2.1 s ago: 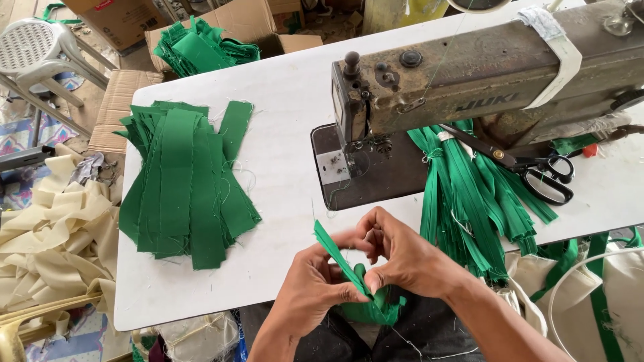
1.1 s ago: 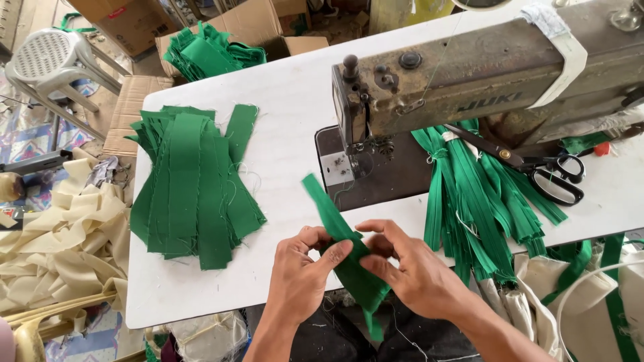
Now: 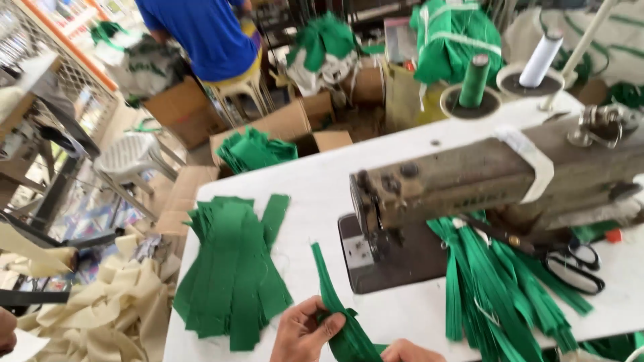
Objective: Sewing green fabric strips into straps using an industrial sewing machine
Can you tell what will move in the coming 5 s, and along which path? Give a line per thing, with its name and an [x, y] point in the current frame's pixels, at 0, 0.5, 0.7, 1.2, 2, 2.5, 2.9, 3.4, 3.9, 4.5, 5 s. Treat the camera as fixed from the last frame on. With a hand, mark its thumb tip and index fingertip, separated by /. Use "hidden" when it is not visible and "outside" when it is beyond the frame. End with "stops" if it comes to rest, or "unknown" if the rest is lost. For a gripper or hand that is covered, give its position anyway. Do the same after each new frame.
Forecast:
green fabric strip with zipper: [347, 330] [350, 319] [363, 329] [361, 316] [364, 303] [366, 301] [367, 316] [364, 296] [363, 307] [362, 300] [365, 301]
left hand: [343, 313]/[345, 312] [347, 292]/[339, 303] [358, 296]/[351, 302] [357, 292]/[358, 294] [366, 289]/[358, 302] [369, 292]/[364, 294] [370, 302]/[367, 298] [367, 296]/[366, 292] [365, 309]/[366, 303] [367, 299]/[364, 297] [370, 301]/[366, 289]

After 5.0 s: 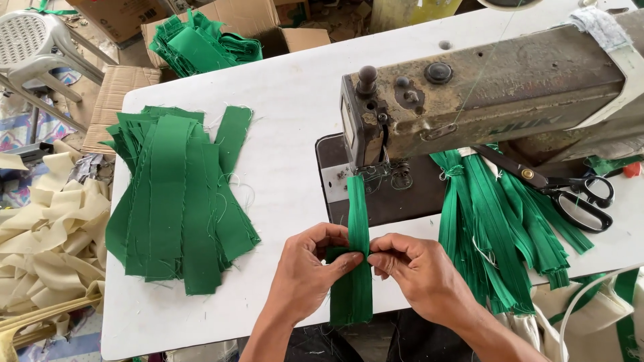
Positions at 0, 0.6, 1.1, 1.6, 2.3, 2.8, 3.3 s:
green fabric strip with zipper: [355, 255] [354, 250] [356, 245] [365, 248] stops
left hand: [362, 257]/[356, 242] [356, 227]/[349, 216] [357, 215]/[351, 206] [357, 221]/[357, 209] [357, 224]/[358, 210] [360, 211]/[344, 191] [357, 222]/[362, 207]
right hand: [371, 257]/[368, 264] [364, 225]/[363, 225] [368, 212]/[368, 201] [365, 203]/[375, 189] [366, 206]/[387, 194] stops

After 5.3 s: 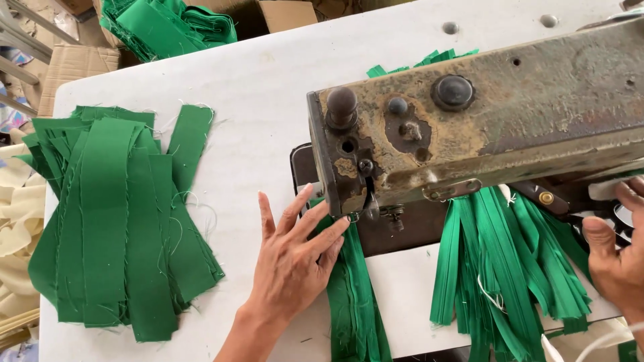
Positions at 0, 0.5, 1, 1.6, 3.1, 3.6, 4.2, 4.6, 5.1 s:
green fabric strip with zipper: [352, 277] [355, 277] [348, 268] [350, 276] [340, 285] [344, 275] [339, 264] [336, 268] [335, 274]
left hand: [339, 234]/[347, 226] [342, 243]/[352, 230] [345, 290]/[313, 243] outside/[352, 347] [324, 336]/[332, 345] [326, 342]/[336, 358] [336, 341]/[329, 360] [335, 341]/[335, 355] [332, 340]/[335, 354]

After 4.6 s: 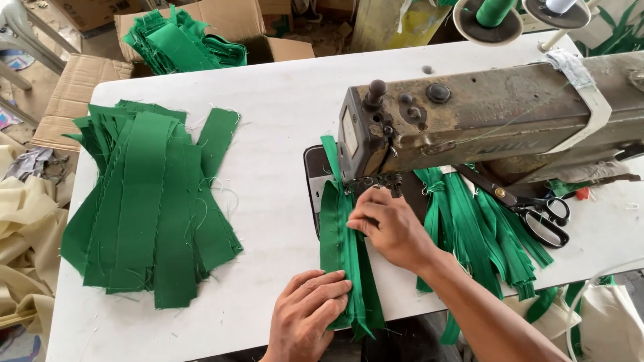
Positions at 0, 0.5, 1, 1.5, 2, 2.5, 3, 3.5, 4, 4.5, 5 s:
left hand: [343, 296]/[343, 307] [343, 290]/[345, 302] [348, 290]/[350, 303] [350, 289]/[357, 295] [341, 295]/[365, 288] [348, 303]/[363, 297] [350, 305]/[362, 297] [363, 308]/[371, 310] [362, 310]/[368, 309] [361, 276]/[357, 275] [352, 245]/[348, 217]
right hand: [351, 227]/[356, 213] [363, 271]/[365, 276] [399, 322]/[396, 327] [373, 283]/[372, 285] outside [392, 312]/[378, 305] [373, 322]/[376, 311] [370, 328]/[381, 327] [379, 324]/[379, 330] [380, 323]/[377, 326] [378, 323]/[373, 317]

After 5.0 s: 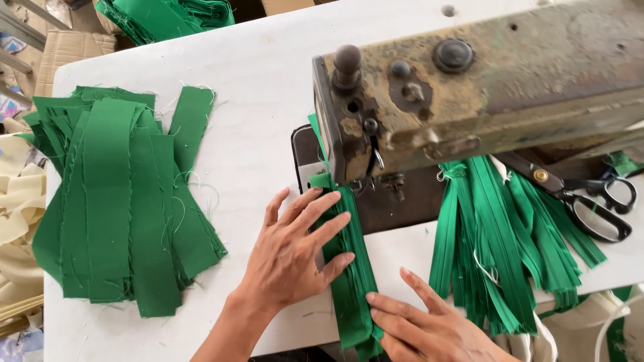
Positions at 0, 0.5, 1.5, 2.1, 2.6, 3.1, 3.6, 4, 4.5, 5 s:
green fabric strip with zipper: [348, 246] [343, 224] [327, 181] [321, 159] stops
left hand: [352, 253]/[347, 218] [346, 229]/[342, 204] [347, 280]/[358, 245] [336, 248]/[348, 208] [339, 250]/[351, 209] [338, 251]/[348, 216] [337, 249]/[349, 223] [343, 245]/[349, 224] stops
right hand: [383, 343]/[379, 332] [378, 319]/[366, 302] [386, 261]/[373, 261] [377, 231]/[370, 232] [366, 246]/[371, 235] [363, 217]/[367, 217] [366, 219]/[371, 218] [364, 243]/[358, 225] [356, 238]/[361, 228] [356, 245]/[361, 228]

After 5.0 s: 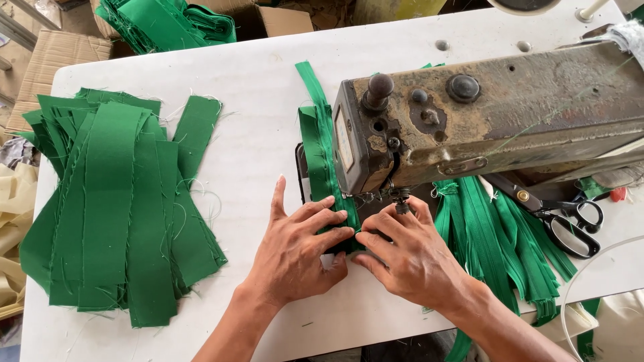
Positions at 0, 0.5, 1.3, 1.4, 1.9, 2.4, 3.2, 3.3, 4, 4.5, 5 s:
left hand: [345, 251]/[351, 236] [348, 241]/[350, 236] [336, 227]/[348, 228] [341, 226]/[348, 229] [344, 212]/[348, 223] [351, 208]/[357, 215] [348, 221]/[351, 225] [348, 223]/[352, 227] [349, 238]/[349, 236] [349, 237]/[348, 235] [354, 230]/[349, 232]
right hand: [355, 255]/[360, 239] [363, 237]/[363, 237] [359, 245]/[366, 241] [361, 238]/[364, 236] [358, 211]/[370, 247] [359, 221]/[373, 237] [362, 228]/[361, 219] [366, 223]/[365, 221] [363, 226]/[364, 229] [369, 223]/[367, 230] [362, 225]/[363, 221]

